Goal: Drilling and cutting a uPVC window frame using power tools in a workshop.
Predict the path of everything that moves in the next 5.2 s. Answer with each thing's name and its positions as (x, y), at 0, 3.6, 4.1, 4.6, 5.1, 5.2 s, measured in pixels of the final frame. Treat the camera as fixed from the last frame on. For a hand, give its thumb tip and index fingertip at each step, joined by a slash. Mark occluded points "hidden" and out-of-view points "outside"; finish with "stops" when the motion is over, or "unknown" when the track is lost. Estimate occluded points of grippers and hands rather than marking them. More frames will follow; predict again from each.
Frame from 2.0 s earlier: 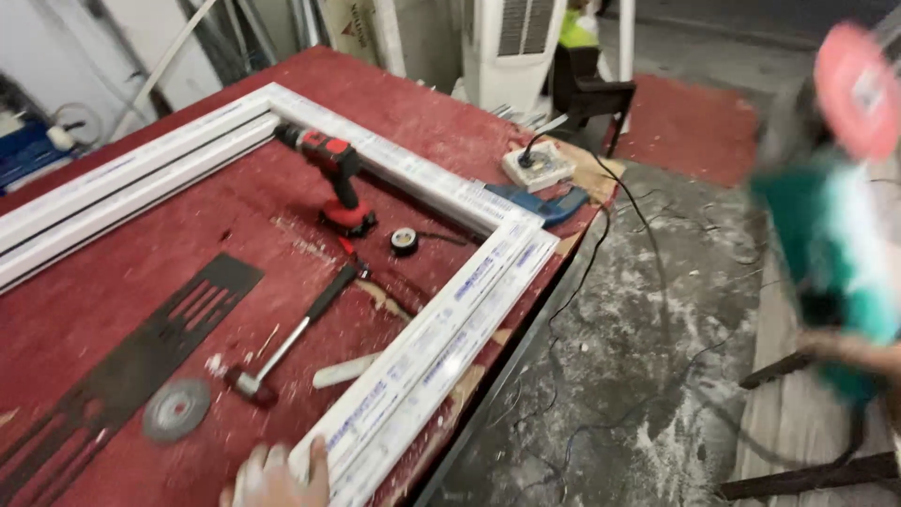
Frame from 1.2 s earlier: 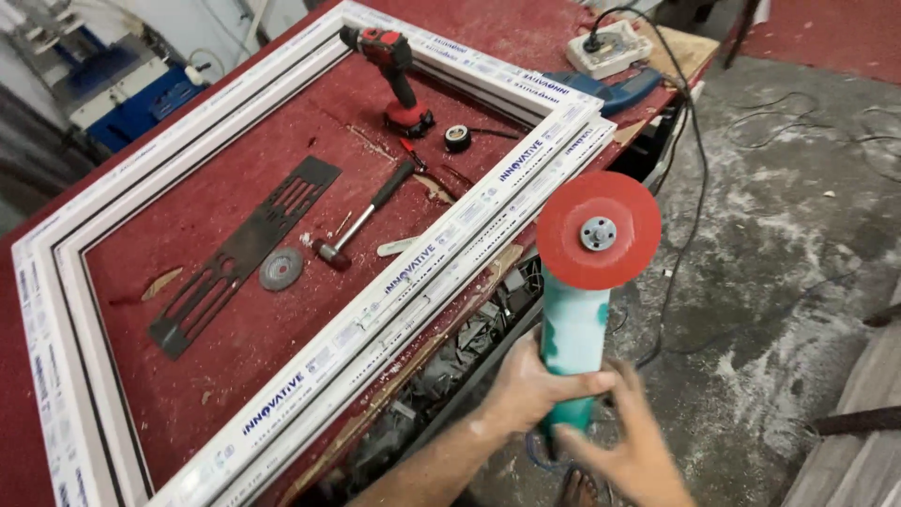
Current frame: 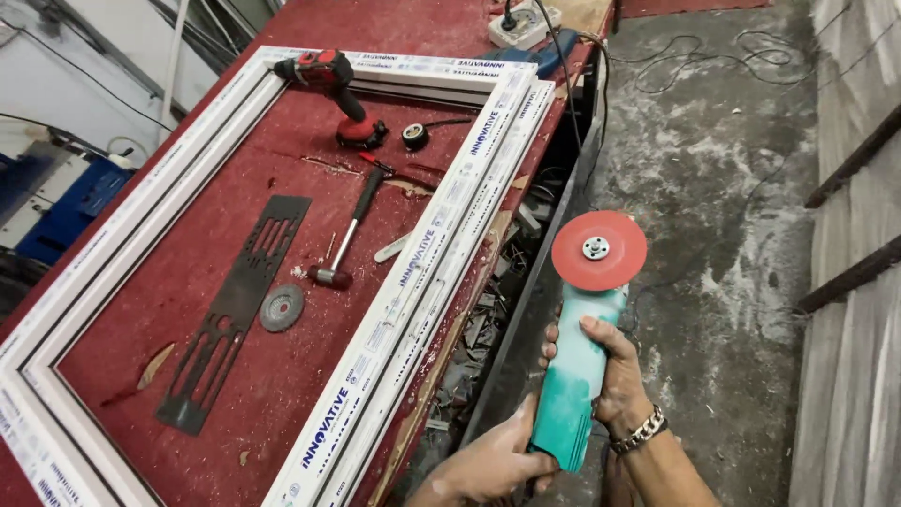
teal angle grinder with red disc: (587, 327) (489, 203) (496, 217) (496, 240) (493, 253) (493, 253)
left hand: (560, 465)/(563, 396) (405, 272)/(389, 285) (426, 235)/(408, 244) (435, 243)/(406, 246) stops
right hand: (589, 323)/(562, 309) (480, 187)/(473, 200) (489, 200)/(478, 214) (491, 224)/(477, 242) (489, 235)/(473, 255) (489, 236)/(471, 256)

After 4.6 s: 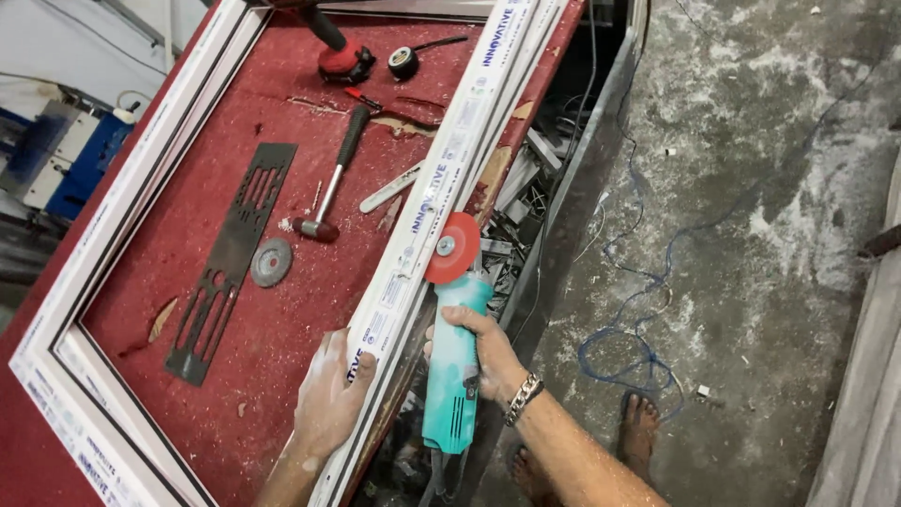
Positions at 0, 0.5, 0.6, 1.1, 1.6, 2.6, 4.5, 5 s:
teal angle grinder with red disc: (458, 327) (453, 345) (453, 345) (446, 353) (466, 317) (460, 353) (497, 192) (490, 194)
right hand: (450, 310)/(436, 327) (447, 325)/(430, 343) (446, 326)/(428, 344) (439, 336)/(427, 345) (460, 303)/(442, 320) (454, 340)/(441, 347) (492, 184)/(482, 197) (483, 185)/(473, 198)

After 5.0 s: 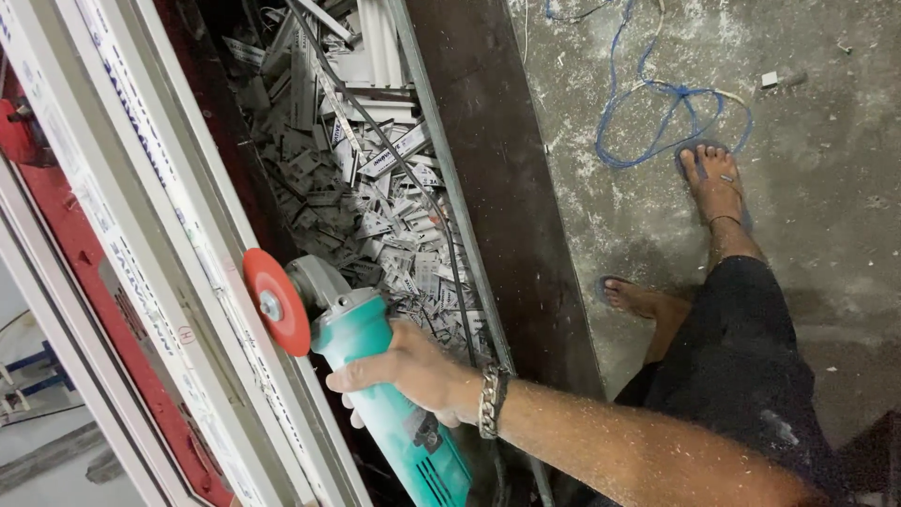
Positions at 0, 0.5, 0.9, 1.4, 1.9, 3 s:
teal angle grinder with red disc: (366, 366) (331, 432) outside outside outside outside
right hand: (340, 383)/(339, 377) (284, 452)/(295, 421) outside outside outside outside

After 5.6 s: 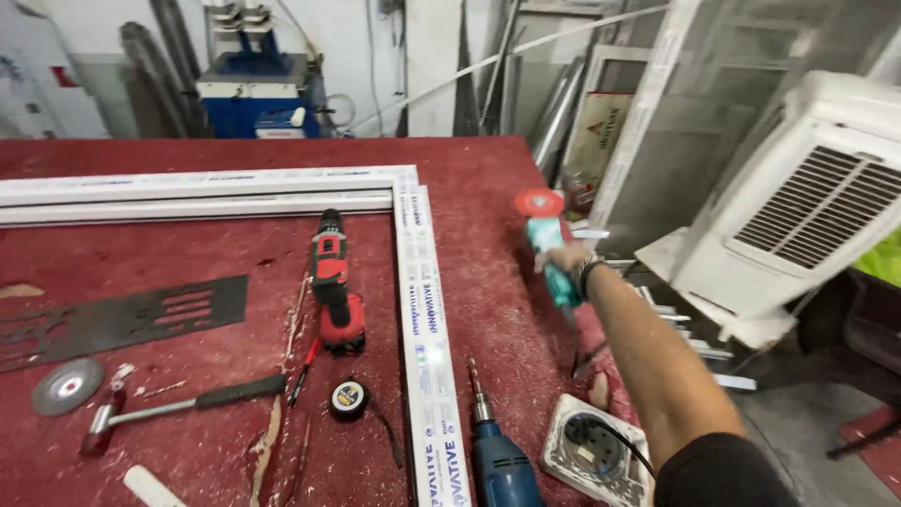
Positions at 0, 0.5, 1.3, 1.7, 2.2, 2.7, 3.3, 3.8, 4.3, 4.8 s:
teal angle grinder with red disc: (549, 246) (543, 275) (63, 404) (63, 404) (63, 404) (63, 404) (63, 404) (63, 404) hidden hidden
blue corded drill: outside outside outside outside outside outside outside (578, 475) outside outside
right hand: (542, 262)/(553, 262) (525, 297)/(563, 279) outside outside outside outside outside outside/(595, 457) unknown

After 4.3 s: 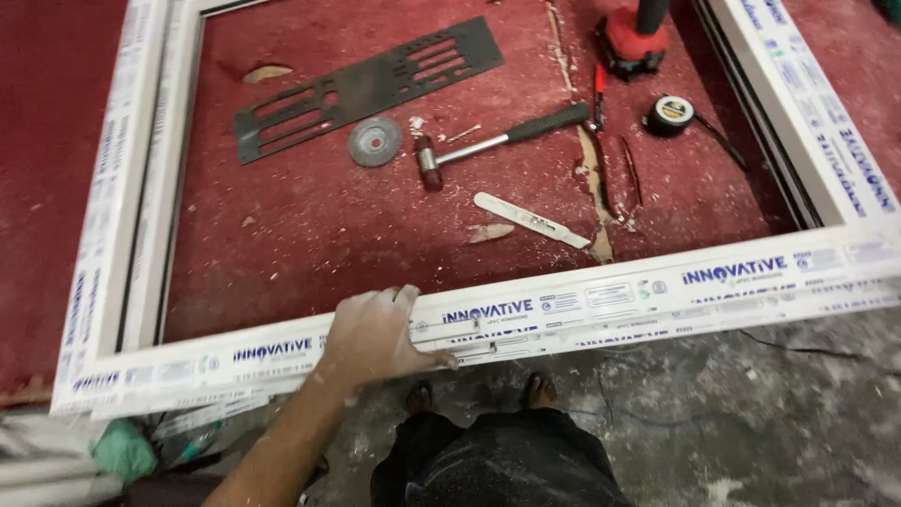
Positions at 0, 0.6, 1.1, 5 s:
blue corded drill: (765, 355) outside outside (870, 178)
left hand: (456, 372)/(407, 301) outside/(530, 493) (449, 467)/(467, 478) unknown

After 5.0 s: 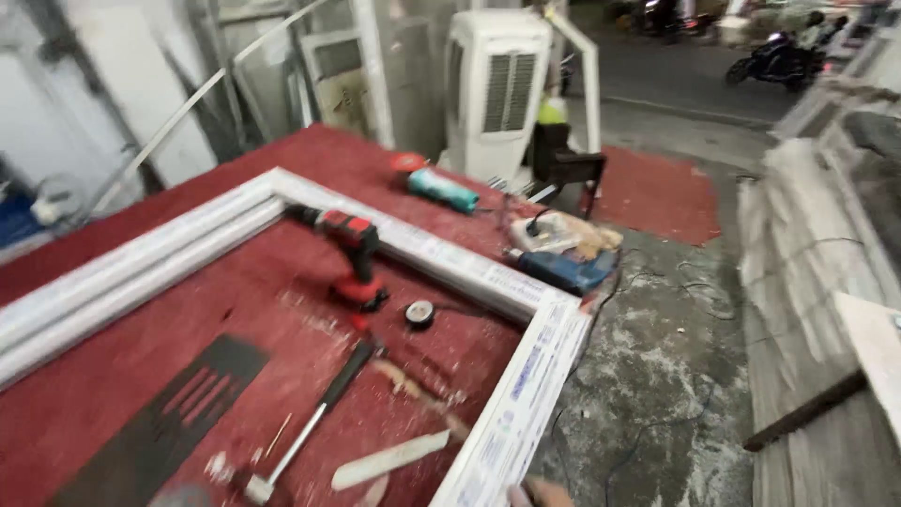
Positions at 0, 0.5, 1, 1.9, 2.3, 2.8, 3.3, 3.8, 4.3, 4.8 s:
white uPVC window frame: (486, 472) (486, 472) (486, 472) (486, 472) (486, 472) outside outside stops
right hand: (509, 487)/(509, 467) outside outside outside outside outside outside outside outside outside

